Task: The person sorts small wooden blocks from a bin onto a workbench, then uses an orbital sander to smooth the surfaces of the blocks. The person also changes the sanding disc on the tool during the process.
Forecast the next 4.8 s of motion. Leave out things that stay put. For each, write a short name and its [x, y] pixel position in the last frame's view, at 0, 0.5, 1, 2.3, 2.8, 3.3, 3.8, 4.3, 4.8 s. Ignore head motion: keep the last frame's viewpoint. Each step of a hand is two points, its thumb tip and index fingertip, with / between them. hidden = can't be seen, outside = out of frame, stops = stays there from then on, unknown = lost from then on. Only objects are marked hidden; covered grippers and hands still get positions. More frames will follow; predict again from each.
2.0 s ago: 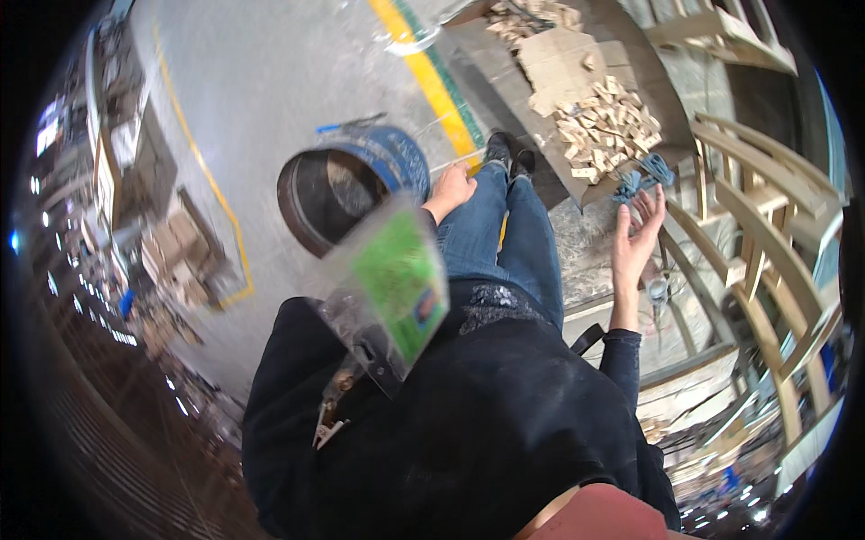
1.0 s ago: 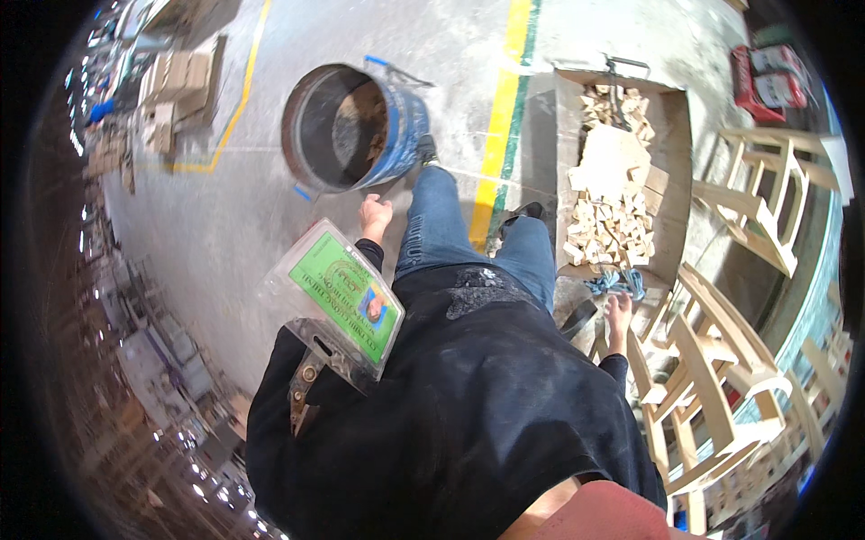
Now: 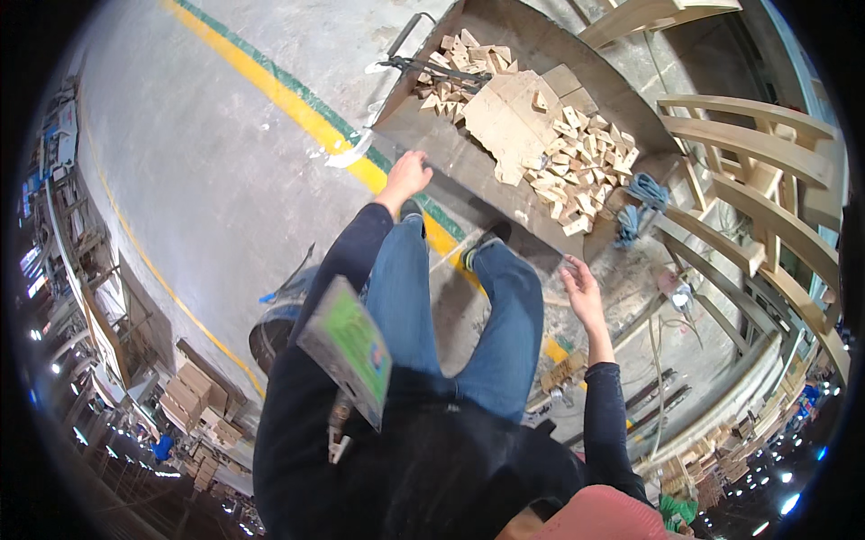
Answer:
torn cardboard sheet: [518, 116] [516, 108] [535, 106] [523, 129] [533, 113] [586, 145] [628, 194] [640, 221] [634, 220]
bunch of triangular wooden blocks: [457, 74] [457, 74] [457, 74] [457, 74] [457, 74] [457, 74] [480, 85] [484, 82] [474, 83]
black strap: [439, 70] [428, 65] [400, 40] [391, 58] stops
left hand: [426, 170]/[423, 158] [467, 83]/[472, 69] [341, 7]/[347, 7] [518, 132]/[530, 128] [522, 142]/[539, 133] [527, 147]/[548, 140] [514, 119]/[526, 109] [525, 111]/[529, 96] [586, 168]/[590, 146]
right hand: [563, 270]/[567, 256] [478, 138]/[473, 119] [514, 138]/[514, 113] [521, 183]/[535, 176] [527, 162]/[535, 142] [574, 170]/[577, 178] [611, 227]/[612, 232] [616, 253]/[613, 253] [614, 249]/[608, 248]

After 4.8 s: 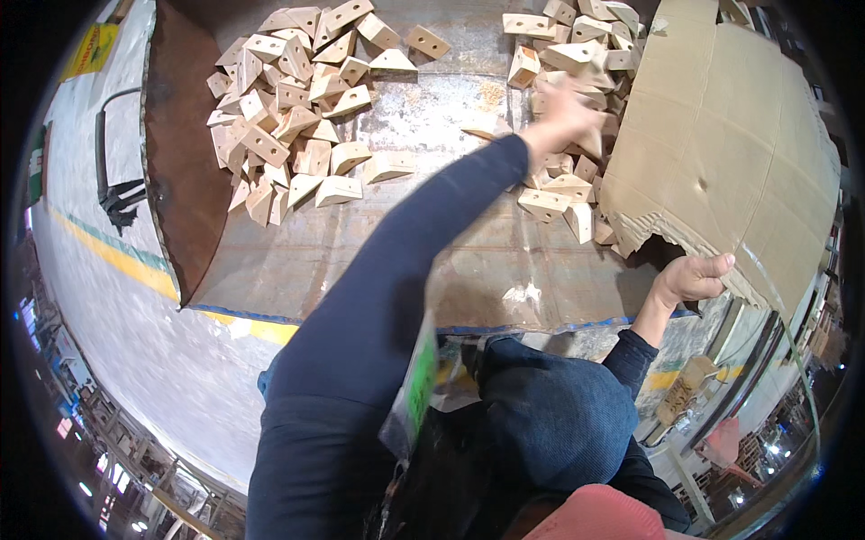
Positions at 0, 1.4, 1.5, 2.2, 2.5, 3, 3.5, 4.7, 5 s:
torn cardboard sheet: [720, 155] [734, 150] [734, 148] [404, 125] [439, 96] [425, 94] [436, 85] [460, 82] [460, 82]
bunch of triangular wooden blocks: [297, 108] [297, 108] [297, 108] [279, 124] [279, 134] [274, 144] [275, 131] [257, 121] [257, 121]
left hand: [577, 108]/[552, 64] [615, 105]/[617, 65] [610, 97]/[610, 56] [312, 74]/[301, 49] [250, 109]/[229, 88] [258, 115]/[236, 98] [316, 132]/[312, 119] [383, 55]/[390, 53] [462, 45]/[452, 50]
right hand: [731, 252]/[709, 245] [731, 245]/[701, 251] [730, 244]/[700, 250] [434, 202]/[401, 172] [456, 171]/[432, 137] [386, 136]/[382, 102] [398, 143]/[386, 115] [400, 148]/[393, 119] [409, 153]/[402, 124]

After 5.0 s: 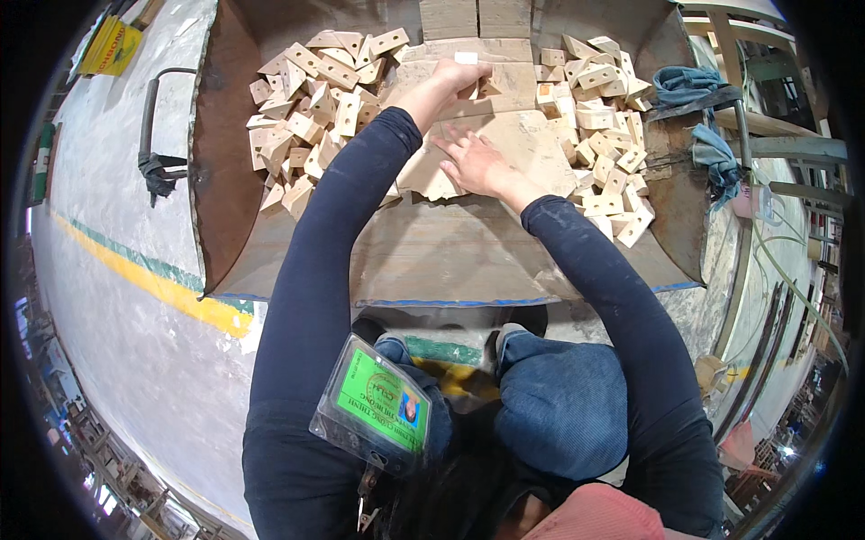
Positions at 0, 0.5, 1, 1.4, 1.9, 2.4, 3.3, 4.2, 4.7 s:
bunch of triangular wooden blocks: [318, 115] [318, 115] [317, 136] [309, 142] [307, 142] [311, 145] [455, 107] [451, 116] [451, 116]
left hand: [493, 73]/[484, 76] [472, 63]/[453, 71] [281, 122]/[261, 134] [277, 125]/[260, 142] [283, 124]/[270, 134] [277, 124]/[293, 132] [461, 90]/[438, 71] [319, 145]/[311, 156] [332, 155]/[323, 152]
right hand: [444, 163]/[438, 138] [445, 160]/[440, 136] [354, 114]/[363, 93] [333, 92]/[354, 90] [309, 103]/[334, 88] [310, 103]/[326, 100] [467, 75]/[474, 77] [353, 219]/[360, 132] [360, 196]/[358, 114]

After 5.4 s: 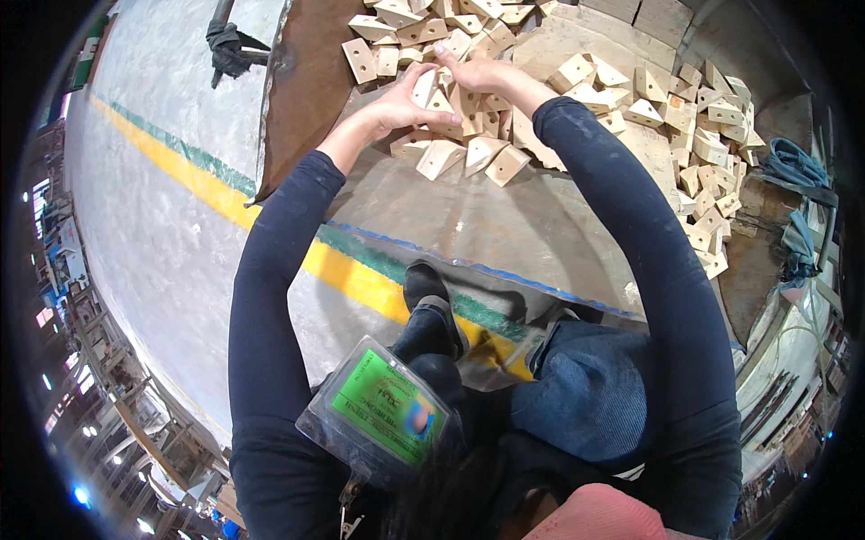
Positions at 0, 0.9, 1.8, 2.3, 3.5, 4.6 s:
bunch of triangular wooden blocks: [592, 88] [530, 81] [591, 95] stops
left hand: [456, 125]/[434, 69] [525, 93]/[505, 47] [533, 68]/[502, 47] [456, 126]/[430, 73] [509, 133]/[509, 116] [416, 32]/[408, 5]
right hand: [430, 52]/[465, 52] [533, 57]/[532, 53] [621, 86]/[629, 67] [559, 129]/[553, 118] [543, 139]/[526, 103] [526, 149]/[519, 125]

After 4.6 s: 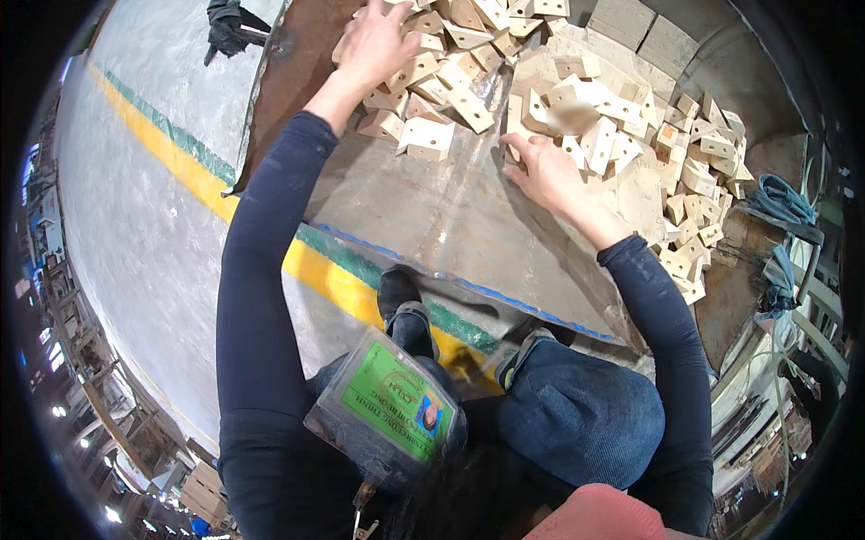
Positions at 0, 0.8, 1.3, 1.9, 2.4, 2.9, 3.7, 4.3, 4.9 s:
torn cardboard sheet: [595, 121] [592, 104] [587, 114] [585, 116] [585, 116] [585, 116] [585, 116] [587, 135] [589, 134]
left hand: [417, 34]/[412, 7] [525, 64]/[551, 36] [509, 75]/[529, 60] [405, 6]/outside [406, 28]/[368, 27] [437, 47]/[397, 41] [606, 52]/[588, 30] [549, 36]/[534, 31] [496, 94]/[492, 90]
right hand: [514, 165]/[510, 140] [505, 141]/[507, 125] [511, 153]/[512, 147] [504, 44]/[508, 37] [445, 38]/[448, 60] [458, 42]/[446, 64] [621, 54]/[600, 53] [654, 162]/[656, 161] [635, 159]/[645, 157]

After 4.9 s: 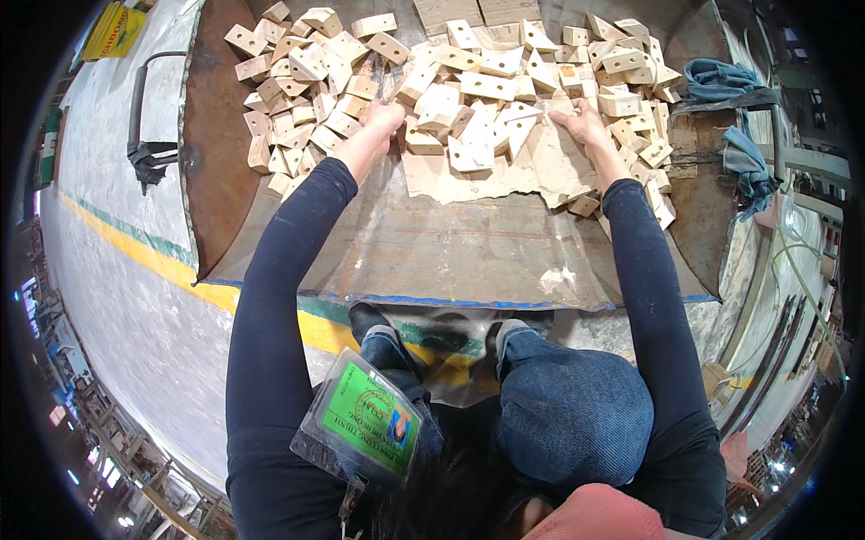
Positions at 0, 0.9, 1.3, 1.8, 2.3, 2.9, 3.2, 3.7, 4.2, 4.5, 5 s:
torn cardboard sheet: [489, 111] [482, 101] [457, 73] hidden hidden hidden hidden hidden hidden hidden hidden
bunch of triangular wooden blocks: [473, 94] [468, 91] [442, 76] hidden hidden hidden hidden hidden hidden hidden hidden
left hand: [397, 112]/[395, 109] [406, 79]/[411, 74] [370, 63]/[373, 57] unknown
right hand: [549, 114]/[562, 108] [550, 101]/[565, 89] [546, 87]/[564, 73] unknown

